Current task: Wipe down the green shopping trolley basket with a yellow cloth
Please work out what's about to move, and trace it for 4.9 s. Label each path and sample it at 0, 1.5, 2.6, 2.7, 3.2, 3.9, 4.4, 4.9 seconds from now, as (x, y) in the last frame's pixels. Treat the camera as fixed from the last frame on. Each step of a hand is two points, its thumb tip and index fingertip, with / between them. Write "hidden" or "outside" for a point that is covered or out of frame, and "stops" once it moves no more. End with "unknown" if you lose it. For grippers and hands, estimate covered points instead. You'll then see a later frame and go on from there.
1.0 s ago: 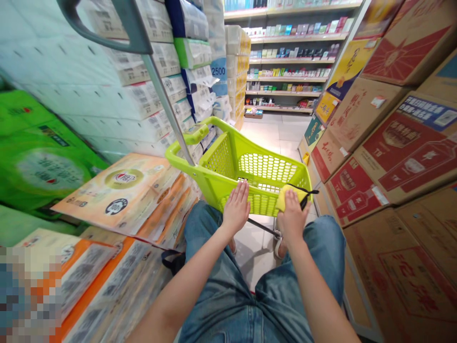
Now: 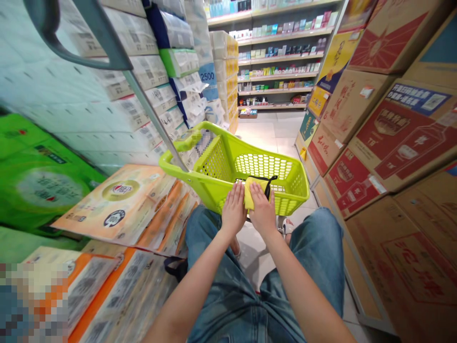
yellow cloth with black loop: (254, 191) (256, 192) (303, 198) (286, 195) (302, 199) (296, 199) (254, 192) (299, 198)
right hand: (254, 207)/(250, 185) (258, 209)/(252, 186) (298, 212)/(298, 193) (281, 208)/(280, 189) (299, 214)/(296, 193) (295, 215)/(291, 194) (255, 209)/(251, 187) (294, 214)/(295, 192)

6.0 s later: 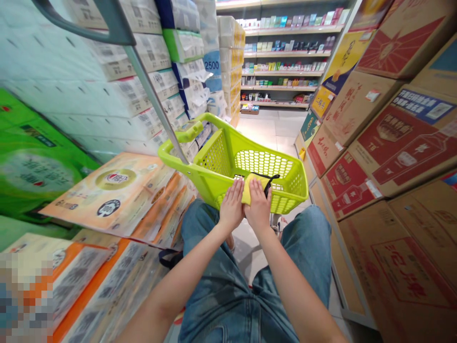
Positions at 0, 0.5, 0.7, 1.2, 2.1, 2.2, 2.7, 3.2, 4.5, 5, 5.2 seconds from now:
yellow cloth with black loop: (253, 188) (305, 197) (267, 191) (299, 200) (296, 198) (281, 194) (298, 197) (253, 188) (288, 197) (282, 195) (305, 200)
right hand: (252, 202)/(252, 181) (299, 211)/(301, 192) (263, 203)/(264, 183) (294, 219)/(294, 194) (289, 212)/(294, 191) (274, 207)/(278, 187) (294, 213)/(294, 190) (252, 203)/(251, 182) (282, 210)/(285, 189) (280, 213)/(278, 189) (299, 215)/(302, 193)

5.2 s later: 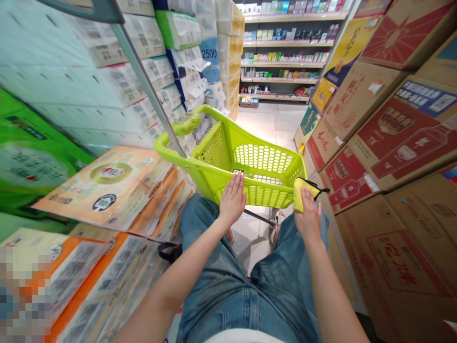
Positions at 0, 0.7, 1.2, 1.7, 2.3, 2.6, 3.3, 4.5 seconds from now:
yellow cloth with black loop: (303, 193) (291, 191) (254, 182) (297, 191) (296, 193) (291, 191) (302, 193) (252, 183)
right hand: (297, 209)/(300, 187) (288, 210)/(289, 185) (254, 197)/(253, 174) (289, 205)/(292, 184) (291, 210)/(292, 186) (285, 205)/(289, 184) (297, 208)/(300, 187) (251, 199)/(250, 177)

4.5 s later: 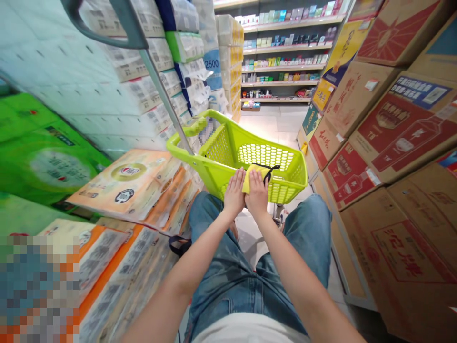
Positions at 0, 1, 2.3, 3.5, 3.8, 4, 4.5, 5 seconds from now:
yellow cloth with black loop: (253, 177) (267, 181) (277, 183) (275, 183) (299, 186) (263, 179) (295, 186) (252, 178)
right hand: (253, 192)/(252, 172) (267, 198)/(263, 176) (271, 194)/(273, 174) (276, 199)/(271, 177) (292, 198)/(296, 179) (261, 191)/(261, 172) (291, 201)/(290, 180) (249, 190)/(249, 170)

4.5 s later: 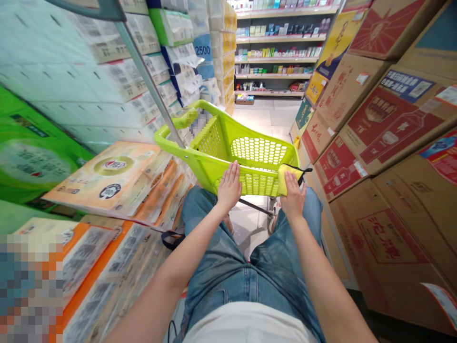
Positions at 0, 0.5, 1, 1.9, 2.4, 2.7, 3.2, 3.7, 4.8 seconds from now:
yellow cloth with black loop: (288, 178) (246, 171) (294, 179) (297, 180) (249, 171) (295, 180) (246, 170) (297, 179) (247, 170)
right hand: (284, 193)/(283, 172) (244, 183)/(243, 163) (289, 195)/(290, 173) (290, 196)/(292, 175) (249, 187)/(245, 166) (289, 197)/(289, 174) (247, 184)/(245, 165) (290, 193)/(293, 174) (247, 184)/(247, 164)

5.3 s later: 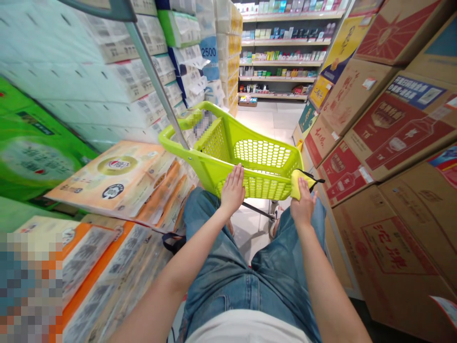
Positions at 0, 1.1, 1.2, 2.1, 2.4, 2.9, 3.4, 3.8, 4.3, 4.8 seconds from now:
yellow cloth with black loop: (301, 183) (250, 174) (252, 173) (260, 176) (303, 184) (256, 174) (288, 180) (265, 176) (256, 174) (300, 184)
right hand: (294, 198)/(297, 177) (250, 188)/(250, 168) (250, 189)/(248, 168) (259, 190)/(255, 169) (296, 198)/(298, 178) (255, 189)/(251, 169) (280, 191)/(284, 173) (265, 192)/(260, 171) (256, 187)/(256, 168) (293, 198)/(294, 178)

